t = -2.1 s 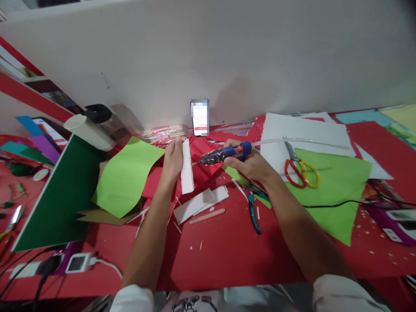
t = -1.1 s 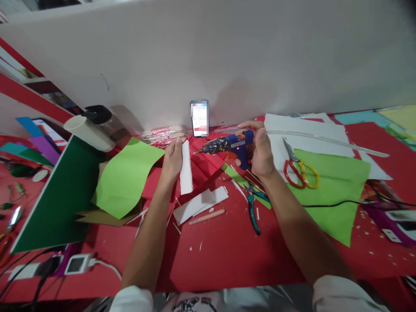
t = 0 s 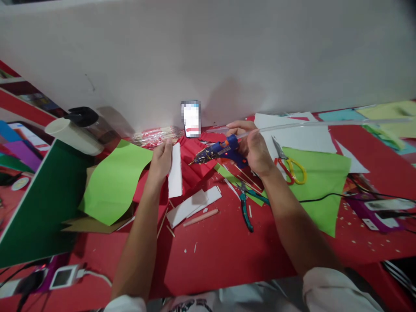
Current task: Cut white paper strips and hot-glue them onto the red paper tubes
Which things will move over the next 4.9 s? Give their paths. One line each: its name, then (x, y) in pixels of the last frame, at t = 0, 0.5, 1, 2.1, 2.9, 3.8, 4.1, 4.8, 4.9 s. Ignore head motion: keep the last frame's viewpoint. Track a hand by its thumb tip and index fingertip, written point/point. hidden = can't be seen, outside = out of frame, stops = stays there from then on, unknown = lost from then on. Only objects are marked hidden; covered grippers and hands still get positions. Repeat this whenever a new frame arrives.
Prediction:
blue hot glue gun: (221, 150) (226, 142) (219, 150) (217, 156) stops
right hand: (253, 127)/(225, 128) (239, 134)/(221, 138) (214, 162)/(221, 158) (213, 161)/(227, 163) (211, 161)/(222, 161) (211, 162)/(224, 162) (211, 167)/(223, 164) (210, 163)/(224, 163) (210, 164)/(223, 163)

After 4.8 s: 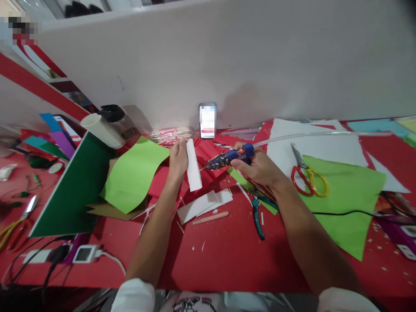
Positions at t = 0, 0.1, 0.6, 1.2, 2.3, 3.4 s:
blue hot glue gun: (231, 157) (231, 159) (231, 159) (230, 161) (239, 163) (229, 205)
white paper strip: (194, 166) (194, 166) (193, 165) (192, 165) (187, 169) (198, 183)
left hand: (185, 134)/(187, 152) (185, 134)/(187, 152) (185, 134)/(186, 153) (183, 133)/(185, 152) (191, 136)/(190, 150) (224, 156)/(226, 155)
right hand: (227, 163)/(240, 165) (226, 164)/(239, 165) (227, 165)/(239, 166) (226, 167)/(237, 167) (243, 163)/(241, 155) (228, 202)/(234, 196)

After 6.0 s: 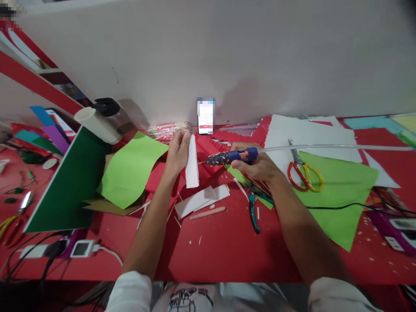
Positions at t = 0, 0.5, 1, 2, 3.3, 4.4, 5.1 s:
blue hot glue gun: (233, 157) (231, 162) (235, 160) (231, 172) (235, 156) (242, 142) (246, 141)
white paper strip: (192, 162) (192, 161) (191, 161) (190, 160) (196, 167) (196, 171) (186, 167)
left hand: (189, 131)/(188, 142) (188, 131)/(186, 142) (187, 130)/(185, 142) (186, 130)/(184, 142) (197, 135)/(196, 145) (201, 140)/(198, 149) (196, 138)/(195, 144)
right hand: (226, 161)/(240, 162) (224, 168)/(241, 167) (229, 168)/(237, 164) (226, 180)/(239, 174) (228, 162)/(242, 161) (236, 144)/(238, 148) (272, 123)/(247, 129)

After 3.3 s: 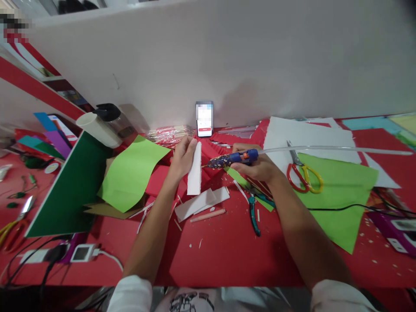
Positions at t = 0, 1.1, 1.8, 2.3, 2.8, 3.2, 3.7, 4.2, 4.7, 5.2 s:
blue hot glue gun: (234, 159) (240, 144) (244, 144) (240, 143) (234, 142) (237, 140) (237, 141) (235, 143) (232, 148) (227, 157)
white paper strip: (195, 170) (196, 174) (185, 170) (184, 170) (188, 169) (191, 171) (191, 172) (191, 172) (191, 170) (189, 168)
right hand: (227, 165)/(241, 163) (234, 147)/(237, 150) (269, 126)/(245, 132) (261, 129)/(237, 133) (230, 150)/(235, 151) (233, 147)/(231, 150) (234, 143)/(235, 156) (230, 144)/(239, 159) (226, 150)/(240, 162) (221, 160)/(235, 168)

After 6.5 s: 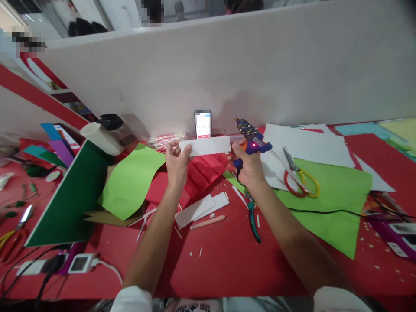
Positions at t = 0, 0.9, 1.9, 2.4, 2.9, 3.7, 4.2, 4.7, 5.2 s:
blue hot glue gun: (251, 137) (245, 140) (237, 149) (239, 148) (236, 150) (236, 149) (232, 152) (233, 152) (230, 154)
white paper strip: (205, 146) (213, 175) (193, 167) (194, 168) (193, 166) (192, 167) (191, 165) stops
left hand: (190, 142)/(179, 146) (216, 174)/(210, 145) (198, 163)/(189, 146) (198, 164)/(190, 146) (197, 161)/(189, 145) (195, 163)/(191, 145) (194, 161)/(189, 146) stops
right hand: (231, 144)/(240, 143) (223, 156)/(229, 154) (231, 150)/(227, 163) (232, 147)/(235, 163) (229, 150)/(235, 167) (230, 149)/(233, 163) (224, 152)/(235, 170) (226, 153)/(227, 163) (221, 156)/(230, 165)

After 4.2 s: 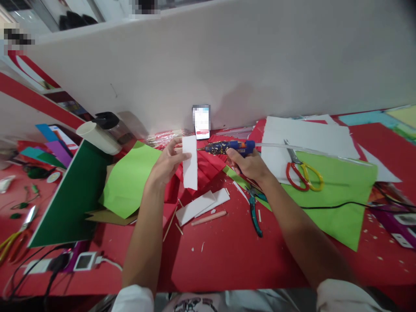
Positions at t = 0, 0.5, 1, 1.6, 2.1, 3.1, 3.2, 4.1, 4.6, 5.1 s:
blue hot glue gun: (231, 147) (232, 148) (229, 150) (225, 153) (226, 152) (225, 158) stops
left hand: (193, 158)/(187, 142) (190, 154)/(184, 141) (191, 156)/(184, 141) (187, 152)/(178, 140) stops
right hand: (223, 148)/(235, 166) (225, 148)/(227, 159) (219, 152)/(229, 160) (218, 158)/(225, 160) (222, 159)/(223, 165) (218, 160)/(226, 165) (220, 160)/(223, 162) (217, 161)/(230, 163) (220, 167)/(226, 164) (219, 163)/(231, 164)

